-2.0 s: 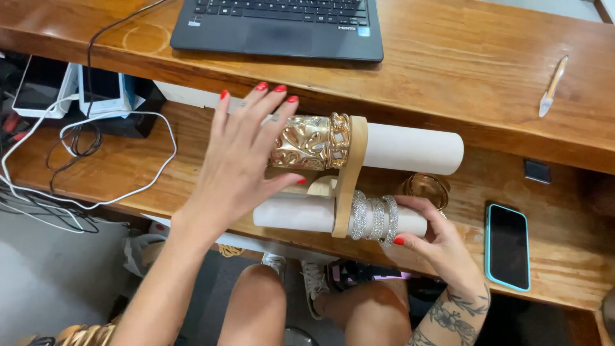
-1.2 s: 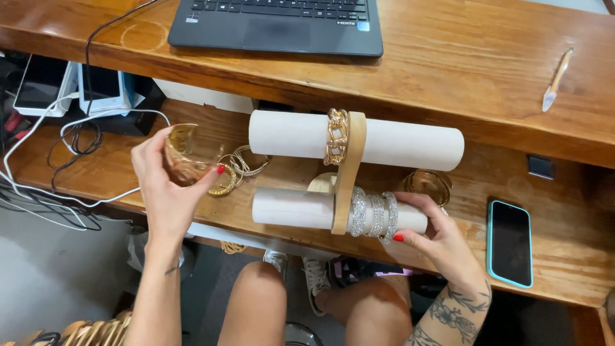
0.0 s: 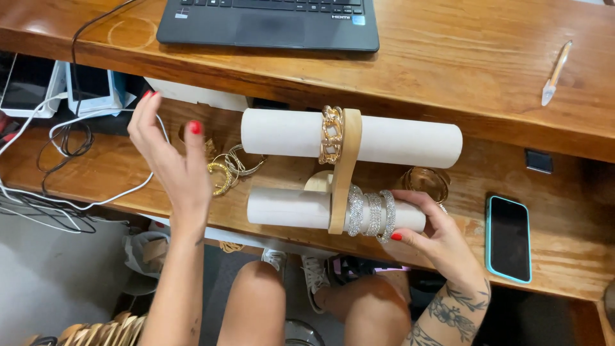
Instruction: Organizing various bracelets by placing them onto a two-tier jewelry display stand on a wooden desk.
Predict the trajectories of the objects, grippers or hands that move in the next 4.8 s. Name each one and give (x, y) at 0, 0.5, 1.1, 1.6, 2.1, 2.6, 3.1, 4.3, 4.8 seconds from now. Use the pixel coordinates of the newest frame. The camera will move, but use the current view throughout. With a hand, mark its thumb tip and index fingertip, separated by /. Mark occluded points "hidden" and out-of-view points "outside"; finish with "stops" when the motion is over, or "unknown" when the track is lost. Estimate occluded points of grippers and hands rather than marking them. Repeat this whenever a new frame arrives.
gold chain-link bracelet: (332, 135) (342, 149) (297, 140) (215, 130) (234, 191) (252, 219) (263, 190) (257, 185) (257, 185)
silver beaded bracelet: hidden hidden hidden hidden hidden hidden hidden (431, 220) (444, 204)
left hand: (189, 126)/(157, 95) (338, 185)/(366, 113) (295, 159)/(323, 100) (219, 149)/(239, 104) (249, 206)/(236, 169) (273, 224)/(261, 213) (264, 215)/(260, 186) (251, 219)/(262, 183) (251, 217)/(260, 184)
right hand: (395, 230)/(392, 194) (399, 231)/(396, 196) (398, 232)/(396, 197) (399, 233)/(396, 197) (401, 232)/(399, 198) (400, 233)/(398, 199) (400, 233)/(399, 199) (420, 237)/(420, 235) (458, 211)/(453, 203)

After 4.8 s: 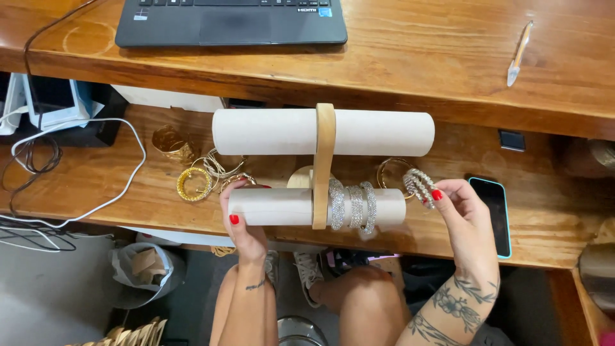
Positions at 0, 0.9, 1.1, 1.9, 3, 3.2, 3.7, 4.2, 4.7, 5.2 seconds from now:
silver beaded bracelet: (421, 186) (403, 205) (402, 204) (396, 208) (386, 210) stops
gold leaf bangle: (396, 177) (396, 177) (396, 177) (396, 177) (396, 177) (396, 177) (396, 177) (396, 177) (402, 173) (429, 173)
right hand: (434, 192)/(429, 184) (402, 226)/(415, 223) (399, 223)/(408, 189) (400, 222)/(396, 180) (372, 231)/(378, 188) (373, 233)/(379, 189) (386, 231)/(381, 182) (397, 181)/(400, 176) (396, 184)/(395, 183) (437, 182)/(438, 177)

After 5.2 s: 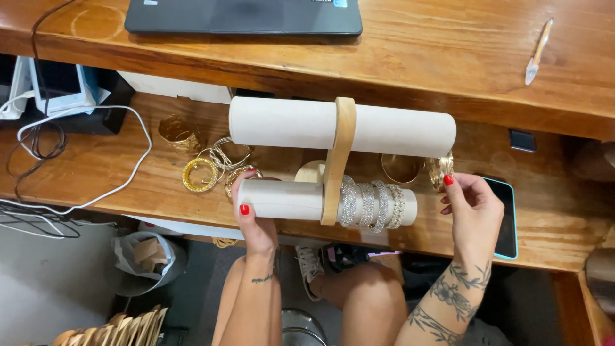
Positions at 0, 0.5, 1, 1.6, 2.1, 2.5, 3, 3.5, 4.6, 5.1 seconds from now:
gold leaf bangle: (440, 170) (442, 133) (381, 136) stops
smooth gold cuff: (401, 166) (401, 166) (401, 166) (410, 169) (482, 136) (415, 136) stops
right hand: (447, 180)/(448, 175) (437, 168)/(434, 164) (411, 168)/(405, 162) (398, 184)/(396, 182) (466, 173)/(469, 176) (416, 169)/(414, 169) (415, 171)/(409, 167) (428, 182)/(430, 161) (401, 224)/(398, 184) (402, 223)/(398, 184)

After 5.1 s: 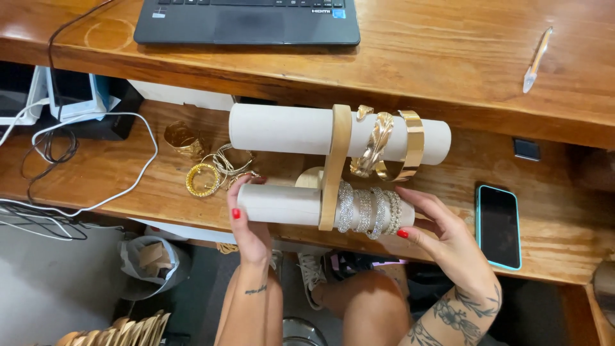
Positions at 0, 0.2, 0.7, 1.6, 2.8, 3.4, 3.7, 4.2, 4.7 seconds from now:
gold beaded bracelet: (203, 180) (203, 180) (202, 179) (233, 205) (303, 205) (315, 205) stops
thin gold bow bangle: (214, 167) (214, 167) (214, 167) (214, 167) (214, 167) (214, 167) (214, 167) (213, 165) (205, 157)
left hand: (239, 208)/(247, 178) (201, 198)/(199, 186) (213, 192)/(193, 163) (235, 225)/(231, 184) (298, 216)/(304, 205) (298, 243)/(293, 222) (220, 214)/(225, 209) (233, 173)/(212, 160) (207, 168)/(204, 154)

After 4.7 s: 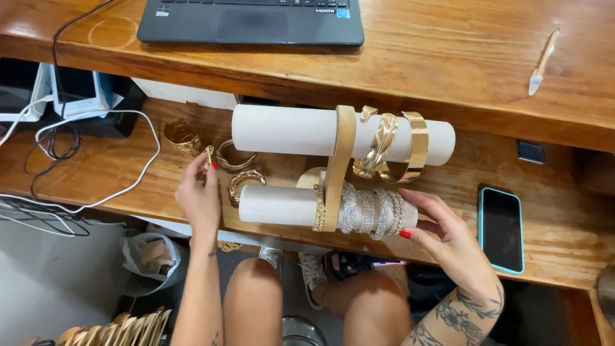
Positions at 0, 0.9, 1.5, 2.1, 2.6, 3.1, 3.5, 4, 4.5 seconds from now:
thin gold bow bangle: (209, 158) (237, 221) (236, 218) (251, 213) (259, 214) (283, 217) (283, 214) (302, 216) (297, 210)
left hand: (210, 169)/(207, 155) (240, 235)/(232, 216) (242, 223)/(234, 205) (252, 217)/(249, 201) (233, 220)/(220, 190) (263, 217)/(266, 178) (291, 222)/(263, 182) (268, 232)/(272, 185) (220, 216)/(223, 203)

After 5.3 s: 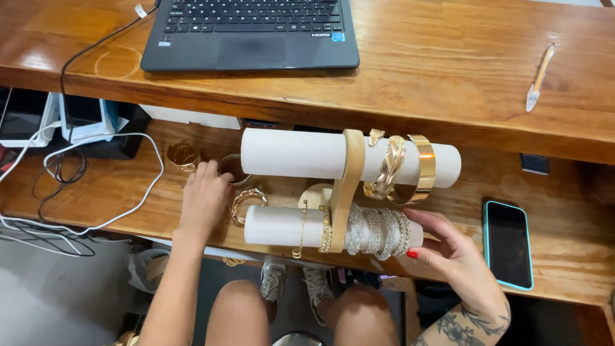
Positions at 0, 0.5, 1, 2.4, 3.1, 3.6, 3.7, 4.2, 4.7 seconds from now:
gold multi-strand knot bracelet: (234, 171) (220, 215) (248, 234) (285, 218) (278, 225) (273, 229) (274, 230) (274, 227) (263, 224)
left hand: (222, 186)/(228, 177) (213, 218)/(210, 200) (246, 232)/(244, 217) (298, 210)/(301, 198) (304, 245)/(307, 201) (247, 236)/(288, 206) (269, 251)/(288, 203) (278, 248)/(286, 208) (261, 248)/(260, 188)

